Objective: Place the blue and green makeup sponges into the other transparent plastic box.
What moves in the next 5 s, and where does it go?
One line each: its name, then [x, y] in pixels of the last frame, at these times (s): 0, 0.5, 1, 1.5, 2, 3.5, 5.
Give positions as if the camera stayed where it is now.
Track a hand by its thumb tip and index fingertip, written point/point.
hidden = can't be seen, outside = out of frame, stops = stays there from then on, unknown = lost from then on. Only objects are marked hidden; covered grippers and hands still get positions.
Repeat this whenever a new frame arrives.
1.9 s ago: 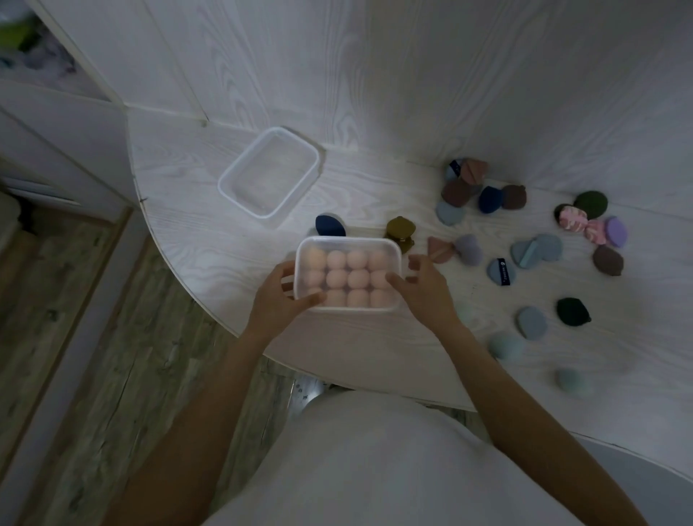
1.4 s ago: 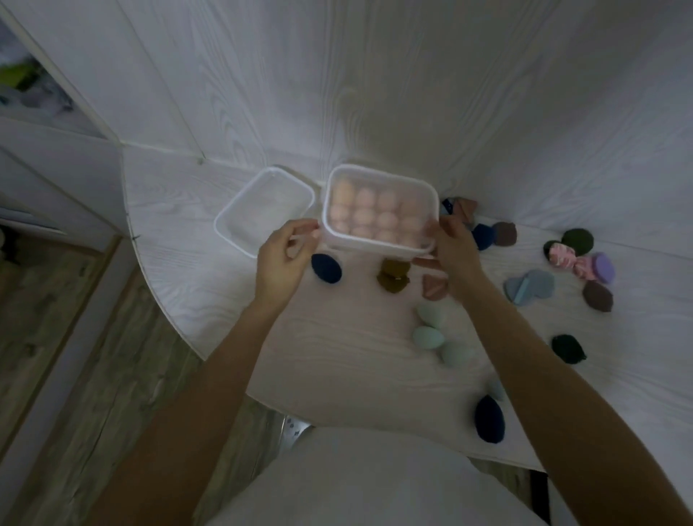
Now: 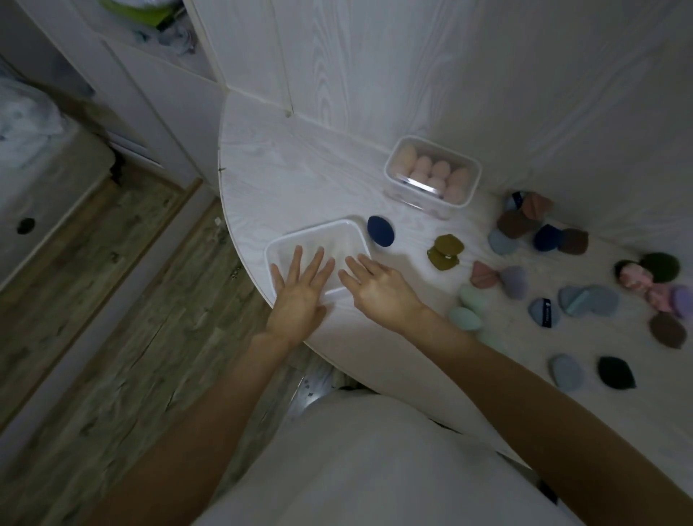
clear box with white-rimmed hinged lid: [318, 261] [335, 255] [325, 265] [326, 250] [394, 253] [395, 240] [395, 240]
navy makeup sponge: [380, 230] [380, 230] [380, 230] [379, 233] [447, 224] [369, 239] hidden
pale green makeup sponge: [465, 319] [465, 319] [465, 319] [465, 319] [465, 319] hidden [382, 258]
pale green makeup sponge: [491, 341] [491, 341] [491, 341] [491, 341] [491, 341] hidden [419, 247]
left hand: [322, 300]/[329, 254] [308, 261]/[267, 232] [269, 276]/[277, 252] [278, 266]/[277, 245] [347, 250]/[342, 228] [379, 236]/[385, 219] [374, 253]/[391, 248]
right hand: [368, 299]/[350, 276] [363, 225]/[367, 216] [378, 189]/[380, 168] [378, 241]/[373, 226] [447, 230]/[458, 209] [445, 270]/[443, 259] [429, 251]/[418, 237]

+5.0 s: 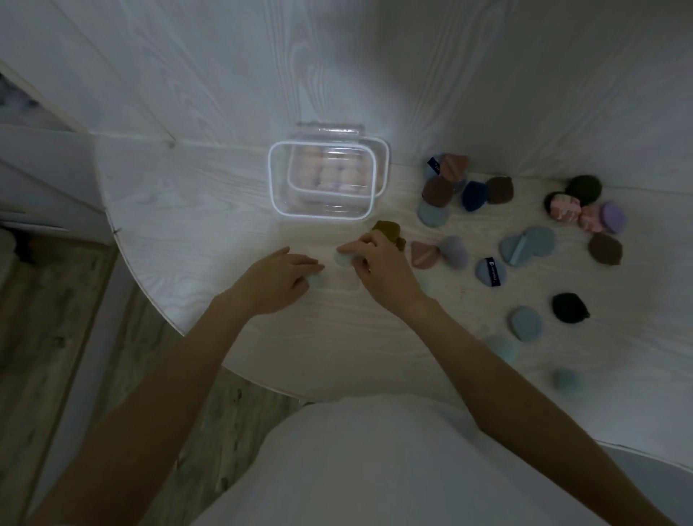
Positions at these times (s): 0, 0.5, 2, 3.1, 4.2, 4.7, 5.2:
navy makeup sponge: hidden [289, 278] hidden [298, 293] stops
pale green makeup sponge: [314, 278] [310, 280] [318, 294] hidden hidden hidden hidden
pale green makeup sponge: [344, 257] [346, 255] [334, 292] hidden hidden hidden hidden
pale green makeup sponge: hidden [422, 286] hidden [351, 287] [360, 288] stops
lavender-grey makeup sponge: [453, 252] [453, 252] [453, 252] [453, 252] [346, 268] [352, 266] [365, 262]
left hand: [305, 274]/[322, 261] [302, 275]/[313, 267] [328, 305]/[319, 292] [338, 305]/[341, 282] [336, 306]/[344, 288] [339, 307]/[343, 273] [355, 307]/[354, 265]
right hand: [357, 257]/[342, 245] [352, 257]/[349, 242] [348, 280]/[353, 275] [351, 284]/[352, 284] [364, 275]/[352, 268] [357, 273]/[352, 262] [448, 279]/[442, 264]

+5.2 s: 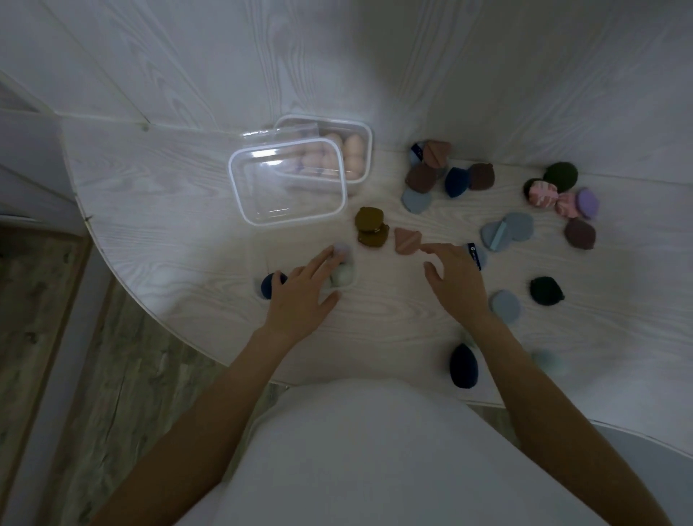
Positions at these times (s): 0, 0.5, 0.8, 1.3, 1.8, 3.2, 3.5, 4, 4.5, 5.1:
clear box with white-rimmed hinged lid: [302, 261] [302, 261] [302, 261] [302, 261] [302, 261] [333, 263] [330, 262] [334, 262] [338, 262] [332, 258]
navy makeup sponge: [457, 181] [455, 177] [419, 191] [329, 250] [333, 248] [348, 263] stops
navy makeup sponge: [463, 365] [463, 365] [463, 365] [463, 365] [463, 365] [321, 249] [311, 265] [329, 270] stops
mint green makeup sponge: [471, 338] [471, 338] [471, 338] [471, 338] [471, 338] [471, 338] [471, 338] [471, 338] [452, 271] [352, 241]
left hand: [338, 293]/[337, 251] [353, 285]/[358, 243] [354, 289]/[353, 246] [329, 288]/[324, 276] [330, 286]/[324, 271] [312, 305]/[306, 292] [307, 301]/[306, 295] [331, 289]/[321, 254] [336, 278]/[329, 248] [351, 300]/[337, 253]
right hand: [429, 264]/[424, 250] [444, 196]/[445, 173] [425, 204]/[427, 182] [337, 258]/[342, 246] [332, 249]/[331, 230] [323, 261]/[338, 243] [321, 280]/[328, 268] [407, 262]/[404, 248] [437, 270]/[454, 253] [371, 262]/[364, 257]

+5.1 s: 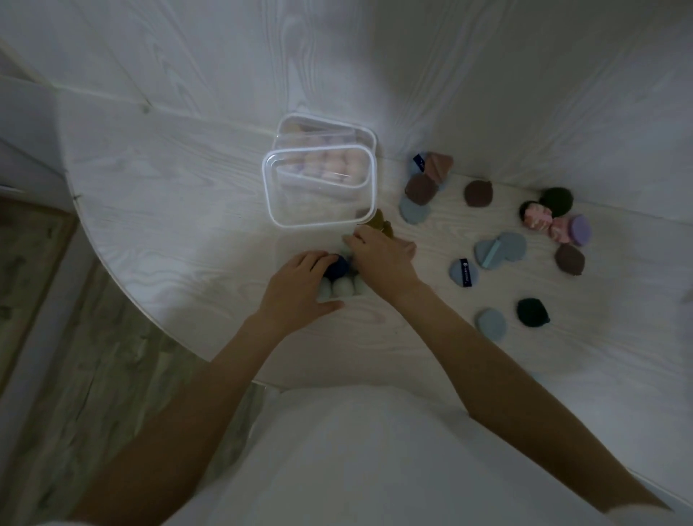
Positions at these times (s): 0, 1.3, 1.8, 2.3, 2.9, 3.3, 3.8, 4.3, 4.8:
clear box with white-rimmed hinged lid: [327, 262] [380, 304] [380, 304] [344, 277] [343, 277] [350, 270] stops
mint green makeup sponge: hidden hidden [430, 294] [324, 251] [329, 253] stops
blue powder puff with light blue strap: [489, 254] [489, 254] [489, 254] [489, 254] [489, 254] [489, 254] [489, 254] [484, 290] [490, 289]
round grey-blue powder puff: [512, 246] [512, 246] [512, 246] [512, 246] [512, 246] [512, 246] [512, 246] [513, 288] [516, 289]
blue powder puff with navy strap: [463, 272] [463, 272] [463, 272] [463, 272] [463, 272] [465, 272] [467, 272] [459, 279] [450, 285]
purple powder puff: [578, 229] [578, 229] [578, 229] [578, 229] [578, 229] [578, 229] [588, 223] [570, 241] [553, 260]
pink patterned powder puff: [537, 216] [537, 216] [537, 216] [537, 216] [537, 216] [537, 216] [537, 216] [511, 247] [512, 248]
pink patterned powder puff: [560, 229] [560, 229] [560, 229] [560, 229] [560, 229] [560, 229] [564, 226] [523, 261] [528, 261]
brown powder puff: [570, 259] [570, 259] [570, 259] [570, 259] [570, 259] [570, 259] [572, 265] [575, 271] [570, 276]
moss green powder puff: [556, 201] [556, 201] [556, 201] [556, 201] [556, 201] [556, 201] [556, 201] [504, 213] [502, 213]
left hand: [342, 305]/[332, 257] [364, 301]/[382, 291] [363, 318]/[356, 285] [328, 315]/[316, 266] [331, 316]/[326, 268] [377, 297]/[373, 267] [463, 292]/[460, 259] [462, 290]/[462, 265] [450, 287]/[450, 267]
right hand: [366, 269]/[359, 263] [520, 391]/[528, 359] [417, 301]/[436, 284] [341, 258]/[342, 267] [349, 282]/[344, 280] [430, 274]/[423, 266] [553, 250]/[566, 224] [521, 258]/[519, 225] [502, 251]/[491, 238]

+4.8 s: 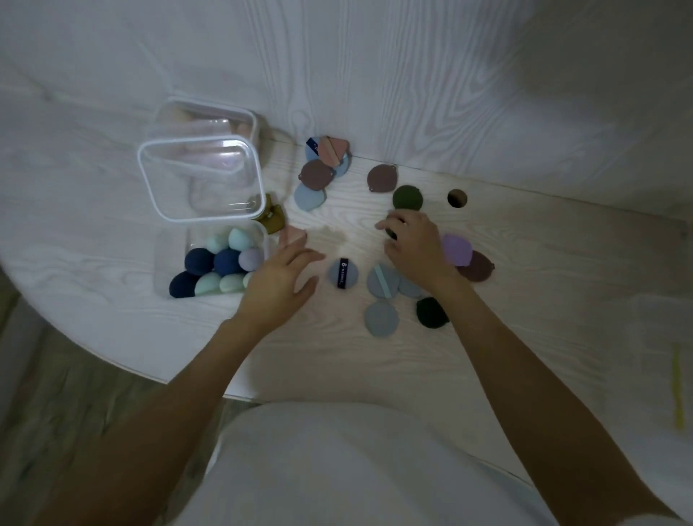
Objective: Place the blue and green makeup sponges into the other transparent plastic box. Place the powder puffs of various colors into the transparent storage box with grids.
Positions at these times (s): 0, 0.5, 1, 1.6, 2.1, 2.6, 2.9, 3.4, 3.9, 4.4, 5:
clear box with white-rimmed hinged lid: [212, 260] [212, 260] [204, 264] [210, 263] [191, 182] [209, 114] [205, 120] stops
clear compartment box with yellow handle: [660, 374] [660, 374] [660, 374] [660, 374] [660, 374] [660, 374] [660, 374] [672, 371] [549, 352] [563, 365] [555, 366]
left hand: [316, 276]/[320, 255] [226, 278]/[228, 262] [101, 182]/[136, 189] [165, 279]/[141, 240] [103, 203]/[88, 188] [106, 111]/[97, 93] [330, 259]/[341, 246] [599, 347]/[596, 336] [523, 328]/[514, 333] [510, 323]/[498, 336] [514, 339]/[472, 272]
right hand: [390, 239]/[382, 225] [319, 281]/[320, 260] [243, 162]/[257, 146] [211, 311]/[217, 251] [166, 232]/[182, 167] [198, 159]/[213, 123] [400, 327]/[399, 318] [619, 397]/outside [526, 402]/[576, 348] [566, 420]/[606, 372] [671, 361]/[668, 338]

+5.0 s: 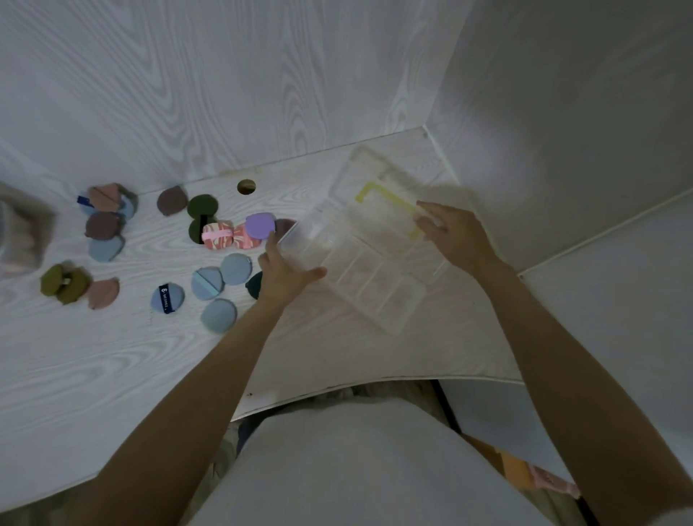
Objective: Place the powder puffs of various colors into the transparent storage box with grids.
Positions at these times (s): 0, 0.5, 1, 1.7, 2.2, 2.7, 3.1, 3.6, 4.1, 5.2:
clear compartment box with yellow handle: [355, 269] [356, 251] [368, 258] stops
round grey-blue powder puff: [219, 316] [219, 316] [222, 314] [215, 280] [308, 227] [312, 232] [309, 241] [316, 243] stops
very dark green powder puff: [254, 285] [254, 285] [256, 287] [275, 279] [352, 246] [354, 241] [334, 246] [326, 246] stops
blue powder puff with light blue strap: [207, 283] [207, 283] [207, 283] [207, 283] [207, 283] [207, 283] [207, 283] [207, 283] [211, 282] [314, 236]
round grey-blue powder puff: [236, 269] [236, 269] [236, 269] [236, 269] [236, 269] [236, 269] [236, 269] [236, 269] [237, 269] [370, 231]
left hand: [326, 268]/[275, 235] [337, 260]/[300, 234] [217, 324]/[218, 310] [210, 278]/[209, 271] [320, 227]/[315, 217] [312, 236]/[315, 225] [313, 237]/[313, 234] [308, 240]/[313, 220] [201, 293]/[195, 270] [315, 232]/[313, 224]
right hand: [413, 217]/[416, 205] [369, 294]/[363, 247] [262, 278]/[251, 263] [275, 277]/[273, 264] [360, 243]/[358, 231] [359, 241]/[365, 227] [329, 235]/[339, 235] [333, 240]/[338, 228] [249, 262]/[243, 254] [371, 225]/[375, 221]

